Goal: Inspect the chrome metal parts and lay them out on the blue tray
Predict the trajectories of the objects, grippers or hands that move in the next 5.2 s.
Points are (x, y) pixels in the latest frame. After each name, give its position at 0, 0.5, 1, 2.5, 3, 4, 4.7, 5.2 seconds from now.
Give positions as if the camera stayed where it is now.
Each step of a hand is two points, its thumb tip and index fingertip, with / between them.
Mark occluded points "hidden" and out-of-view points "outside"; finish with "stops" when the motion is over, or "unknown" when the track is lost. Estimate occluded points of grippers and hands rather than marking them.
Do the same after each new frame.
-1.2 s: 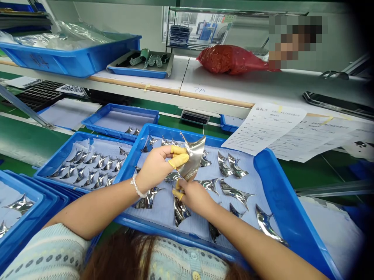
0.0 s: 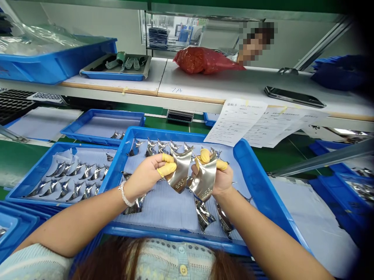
curved chrome metal part: (180, 170) (179, 170) (180, 168) (175, 210) (180, 205) (185, 216) stops
curved chrome metal part: (204, 177) (202, 176) (202, 174) (214, 170) (233, 178) (261, 190) (267, 191) (259, 193)
left hand: (177, 166)/(172, 169) (177, 165)/(173, 167) (177, 165)/(172, 167) (178, 199)/(178, 199) (173, 189)/(172, 188) (176, 196)/(176, 195) (179, 175)/(177, 176) (254, 202)/(240, 194)
right hand: (207, 155)/(202, 162) (206, 159)/(199, 162) (211, 158)/(203, 163) (218, 157)/(210, 155) (238, 171)/(226, 171) (273, 179)/(249, 173) (282, 178)/(256, 171) (278, 180)/(254, 173)

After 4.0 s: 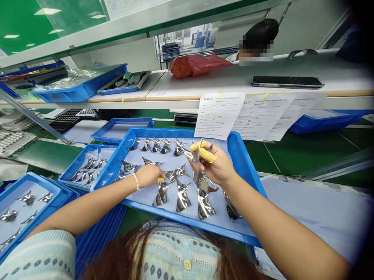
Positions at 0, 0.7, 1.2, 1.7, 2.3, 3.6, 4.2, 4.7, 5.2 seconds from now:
curved chrome metal part: (196, 161) (193, 160) (189, 161) (175, 150) (170, 150) (161, 150) (161, 149) (139, 167) (142, 187)
left hand: (161, 181)/(162, 181) (165, 164)/(165, 165) (190, 170)/(190, 168) (179, 161)/(179, 166) (175, 165)/(175, 165) (168, 156)/(170, 161) (166, 159)/(168, 162) (144, 170)/(146, 171) (146, 180)/(142, 183)
right hand: (199, 150)/(193, 150) (201, 148)/(197, 148) (201, 150)/(197, 150) (192, 161)/(191, 161) (184, 159)/(188, 162) (178, 162)/(185, 167) (179, 167)/(182, 172) (180, 162)/(178, 162) (176, 171)/(174, 175)

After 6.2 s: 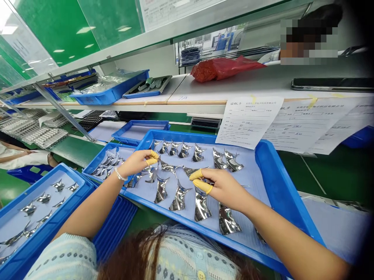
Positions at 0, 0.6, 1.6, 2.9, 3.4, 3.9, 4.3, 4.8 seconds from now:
curved chrome metal part: (151, 171) (194, 174) (192, 172) (187, 150) (181, 148) (177, 145) (179, 148) (175, 148)
left hand: (156, 160)/(158, 161) (154, 163)/(159, 161) (155, 156)/(156, 155) (194, 162)/(190, 162) (192, 154)/(190, 157) (189, 153)/(188, 156) (191, 156)/(190, 157) (189, 149)/(183, 155)
right hand: (195, 181)/(190, 183) (191, 179)/(193, 179) (195, 177)/(192, 177) (207, 167)/(204, 174) (202, 169)/(201, 172) (200, 168)/(202, 170) (202, 167)/(204, 169) (204, 164)/(202, 158)

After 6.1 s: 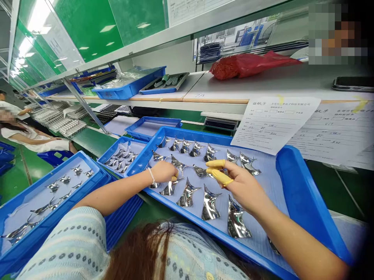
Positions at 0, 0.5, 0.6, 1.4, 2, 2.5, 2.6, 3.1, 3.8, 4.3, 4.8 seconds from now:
curved chrome metal part: hidden (143, 174) (143, 174) (216, 162) (210, 153) (207, 160) (208, 164) (206, 167) stops
left hand: (174, 179)/(175, 177) (148, 167)/(150, 167) (149, 166)/(150, 166) (212, 162)/(218, 156) (208, 175)/(212, 160) (206, 172)/(208, 173) (206, 172)/(209, 175) (208, 177)/(210, 179) stops
right hand: (210, 171)/(205, 166) (210, 172)/(205, 169) (209, 173)/(204, 170) (212, 178)/(213, 182) (211, 173)/(208, 172) (233, 187)/(218, 178) (215, 193)/(219, 183) (211, 189)/(219, 188) (212, 193)/(225, 194) (214, 191)/(225, 195) (209, 196)/(222, 188)

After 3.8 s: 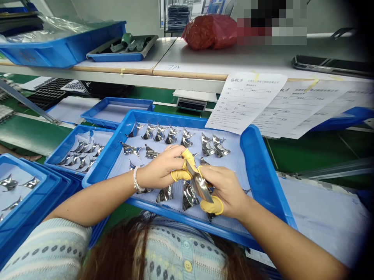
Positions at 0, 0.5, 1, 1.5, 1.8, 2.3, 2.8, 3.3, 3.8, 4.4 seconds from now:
curved chrome metal part: (200, 184) (199, 179) (197, 184) (198, 186) (197, 187) (197, 187) (188, 163) (186, 153) (194, 142) (193, 143)
left hand: (195, 181)/(192, 177) (191, 178)/(190, 173) (192, 178)/(192, 174) (193, 176)/(194, 174) (193, 178)/(193, 176) (192, 179)/(193, 177) (187, 152)/(182, 159) (181, 137)/(180, 148) (176, 144)/(181, 144) (178, 157)/(187, 147)
right hand: (202, 207)/(211, 193) (206, 205)/(212, 195) (199, 212)/(207, 187) (202, 211)/(210, 188) (197, 213)/(208, 188) (203, 207)/(207, 192) (206, 156)/(198, 162) (200, 176)/(197, 170) (206, 165)/(207, 167) (197, 169)/(199, 169)

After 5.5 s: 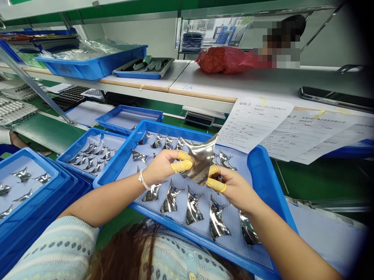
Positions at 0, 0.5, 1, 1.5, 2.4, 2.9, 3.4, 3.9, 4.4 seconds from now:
curved chrome metal part: (200, 159) (206, 163) (214, 170) (189, 154) (122, 181) stops
curved chrome metal part: (219, 185) (219, 185) (219, 185) (219, 185) (219, 185) (218, 184) (220, 187) (205, 164) (166, 153)
left hand: (194, 164)/(188, 170) (197, 173)/(194, 173) (199, 182)/(201, 177) (176, 160)/(173, 160) (126, 175)/(128, 172) (141, 170)/(140, 174) (142, 171)/(143, 172) (167, 164)/(177, 169) (163, 154)/(162, 159)
right hand: (204, 179)/(204, 180) (208, 170)/(204, 168) (214, 173)/(214, 171) (240, 153)/(225, 158) unknown

